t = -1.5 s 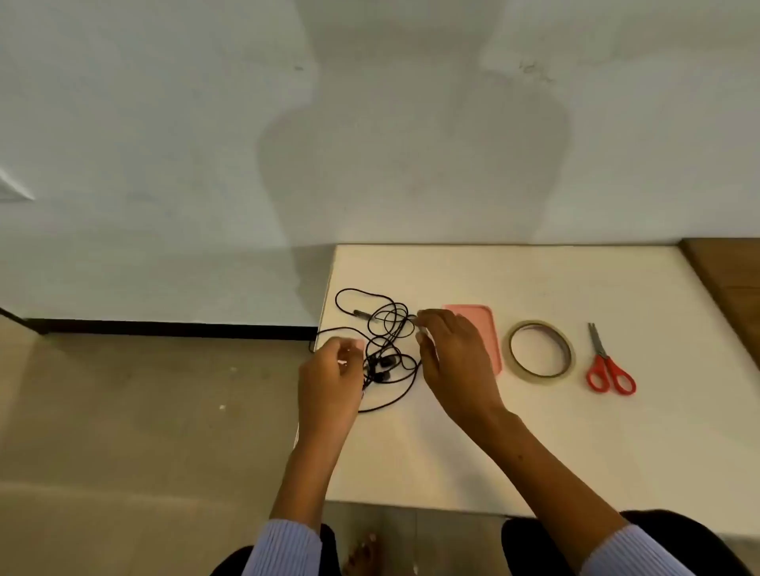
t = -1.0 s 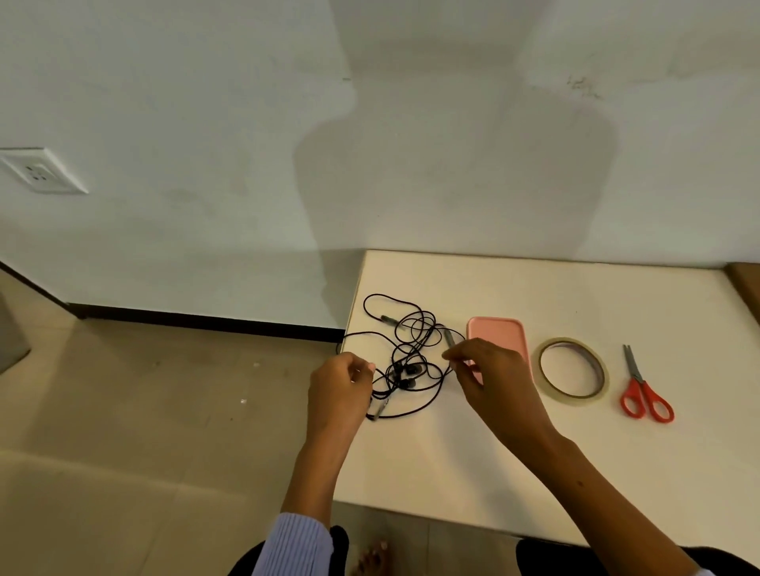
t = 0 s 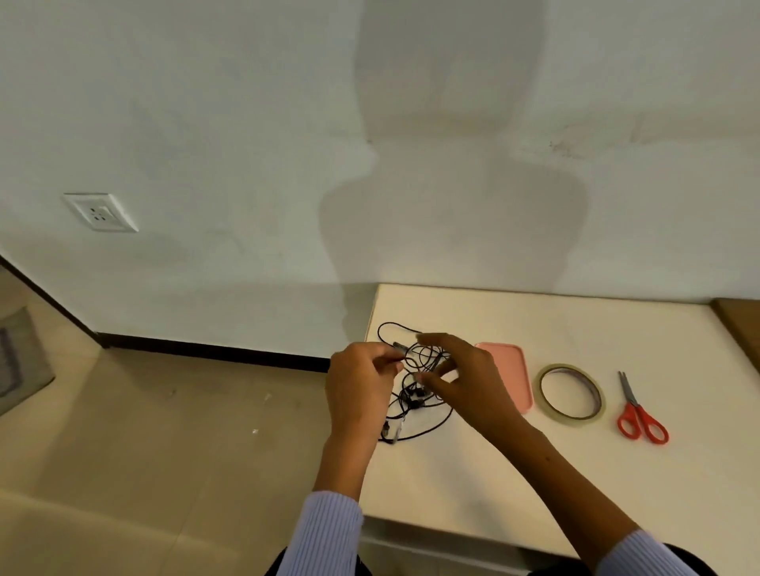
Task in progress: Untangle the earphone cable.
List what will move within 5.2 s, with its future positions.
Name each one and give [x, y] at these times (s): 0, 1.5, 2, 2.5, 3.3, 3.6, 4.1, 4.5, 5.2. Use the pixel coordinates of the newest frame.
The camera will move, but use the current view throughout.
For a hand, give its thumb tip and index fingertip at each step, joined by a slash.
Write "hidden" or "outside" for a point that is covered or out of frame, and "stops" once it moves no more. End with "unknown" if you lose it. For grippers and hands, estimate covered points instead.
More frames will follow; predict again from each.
black earphones with chunky earbuds: [414, 362] [440, 276] [452, 283] [434, 329] [434, 275] [445, 314] [448, 267] [488, 276] [432, 331]
left hand: [400, 359]/[405, 350] [425, 320]/[428, 319] [458, 341]/[458, 341] [462, 278]/[475, 281] [408, 323]/[405, 323] [440, 288]/[438, 285] [461, 332]/[451, 299] [412, 351]/[410, 338] [432, 287]/[434, 282]
right hand: [414, 375]/[414, 342] [492, 192]/[471, 208] [509, 209]/[488, 228] [429, 330]/[439, 331] [508, 263]/[500, 262] [436, 348]/[440, 332] [461, 252]/[445, 261] [533, 242]/[519, 251] [444, 316]/[441, 323]

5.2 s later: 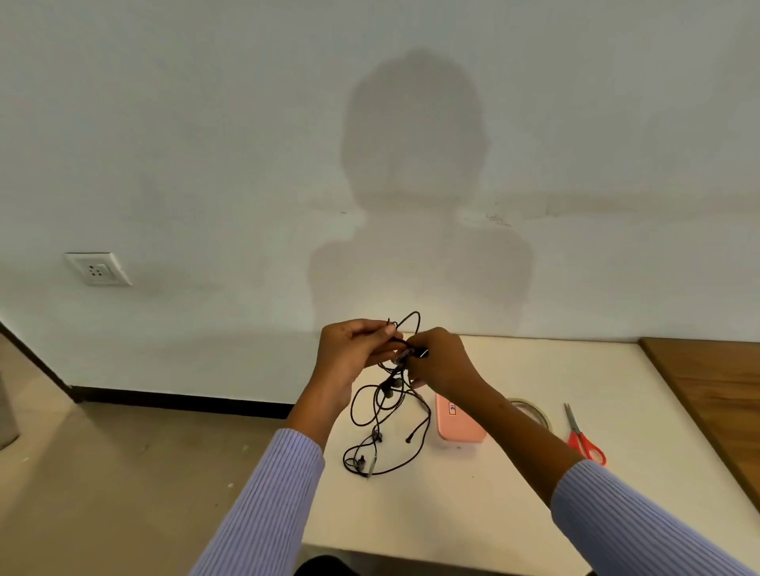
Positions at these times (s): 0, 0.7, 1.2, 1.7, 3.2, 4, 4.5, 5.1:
black earphones with chunky earbuds: [395, 368] [410, 357] [410, 341] [416, 347] [444, 407] [481, 486] [483, 498] [478, 521]
black earphones with small earbuds: [381, 445] [381, 445] [394, 429] [398, 426] [381, 399] [384, 407] stops
left hand: [392, 329]/[394, 325] [416, 385]/[404, 373] [393, 383]/[390, 385] [406, 363]/[407, 366] [396, 413]/[406, 418] [485, 510]/[468, 483] [448, 473]/[452, 465] [439, 464]/[441, 450]
right hand: [404, 354]/[402, 361] [434, 339]/[420, 341] [425, 320]/[421, 321] [440, 334]/[431, 336] [466, 392]/[450, 391] [495, 483]/[489, 481] [516, 489]/[497, 455] [503, 470]/[498, 460]

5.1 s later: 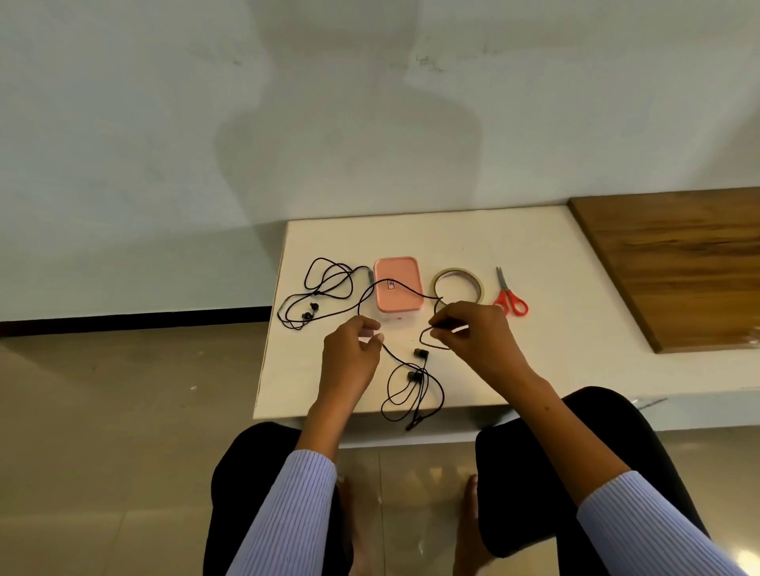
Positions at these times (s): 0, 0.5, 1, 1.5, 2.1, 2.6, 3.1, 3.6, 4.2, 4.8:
black earphones with chunky earbuds: [413, 374] [413, 377] [414, 361] [418, 351] [421, 344] [402, 358] [406, 346] [409, 352] [411, 343] [404, 350]
left hand: [376, 333]/[378, 322] [392, 335]/[398, 327] [379, 357]/[376, 352] [381, 360]/[380, 356] [385, 349]/[384, 349] [390, 335]/[387, 317] [328, 324]/[329, 314] [379, 337]/[377, 297] [329, 324]/[336, 315] [365, 318]/[375, 304]
right hand: [434, 329]/[430, 321] [419, 357]/[414, 347] [429, 349]/[430, 339] [478, 344]/[462, 339] [466, 317]/[475, 299] [394, 336]/[389, 327] [418, 319]/[415, 310] [402, 319]/[399, 313] [431, 309]/[430, 303] [396, 320]/[393, 312]

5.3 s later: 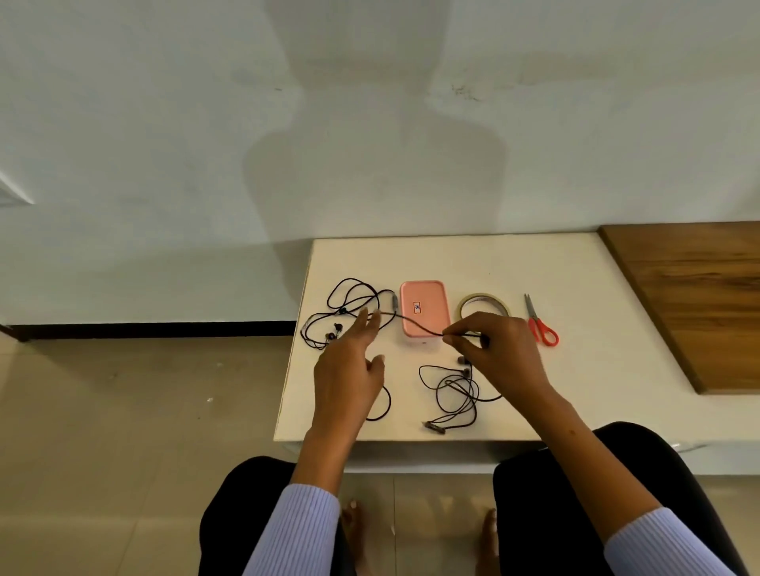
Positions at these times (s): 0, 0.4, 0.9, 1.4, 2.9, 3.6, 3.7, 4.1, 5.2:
black earphones with chunky earbuds: [446, 374] [443, 369] [444, 373] [420, 317] [421, 334] [424, 335] [422, 333] [426, 335] [424, 325]
left hand: [381, 354]/[379, 308] [403, 335]/[413, 324] [416, 341]/[425, 305] [368, 324]/[378, 309] [398, 333]/[402, 326] [406, 334]/[414, 328] [398, 332]/[404, 325] [394, 337]/[404, 305] [416, 326]/[420, 322]
right hand: [446, 337]/[445, 332] [422, 338]/[420, 331] [427, 335]/[421, 330] [448, 320]/[446, 314] [444, 339]/[442, 333] [437, 342]/[434, 339] [444, 340]/[441, 336] [435, 349]/[445, 335] [427, 332]/[423, 323]

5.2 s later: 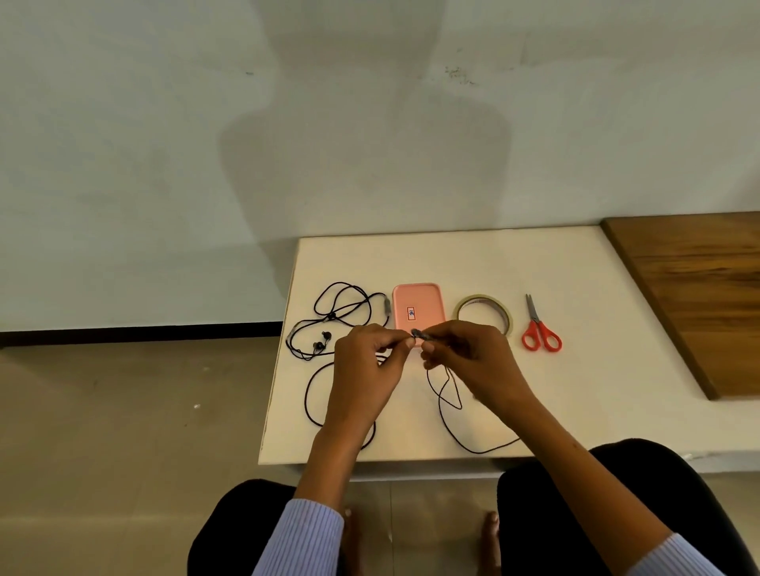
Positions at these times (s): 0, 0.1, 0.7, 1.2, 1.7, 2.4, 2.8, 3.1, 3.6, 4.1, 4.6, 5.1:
black earphones with chunky earbuds: [419, 337] [419, 336] [421, 339] [448, 319] [454, 284] [440, 300] [446, 302] [455, 297] [438, 305] [443, 299] [447, 278] [429, 301]
left hand: [411, 340]/[415, 334] [405, 340]/[411, 332] [403, 333]/[411, 324] [421, 303]/[431, 297] [420, 267]/[427, 258] [409, 258]/[420, 246] [420, 259]/[430, 248] [427, 269]/[438, 258] [422, 262]/[428, 251] [428, 263]/[433, 250] [415, 263]/[421, 252] [359, 284]/[368, 276]
right hand: [423, 345]/[418, 336] [429, 341]/[425, 333] [434, 345]/[430, 340] [467, 332]/[464, 319] [478, 295]/[485, 277] [461, 317]/[453, 314] [460, 312]/[460, 287] [488, 291]/[473, 289] [435, 314]/[466, 279] [448, 285]/[453, 273] [464, 259]/[463, 291] [502, 303]/[495, 338]

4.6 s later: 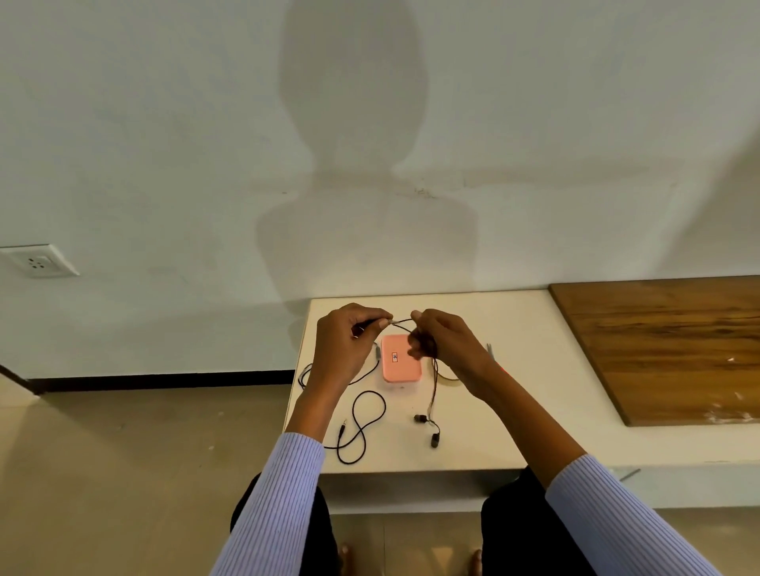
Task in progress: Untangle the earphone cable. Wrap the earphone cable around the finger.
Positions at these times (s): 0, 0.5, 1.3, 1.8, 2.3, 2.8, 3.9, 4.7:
black earphones with chunky earbuds: [404, 328] [395, 343] [412, 363] [401, 381] [399, 362] [409, 363] [391, 410] [364, 395]
left hand: [383, 319]/[388, 312] [351, 332]/[357, 327] [393, 360]/[395, 355] [402, 360]/[401, 362] [369, 349]/[368, 352] [386, 369]/[392, 365] [332, 393]/[340, 394] [360, 396]/[373, 378]
right hand: [414, 316]/[414, 335] [442, 344]/[438, 367] [436, 363]/[437, 370] [408, 370]/[405, 358] [443, 377]/[445, 382] [457, 384]/[459, 385] [342, 435]/[343, 428] [371, 390]/[368, 389]

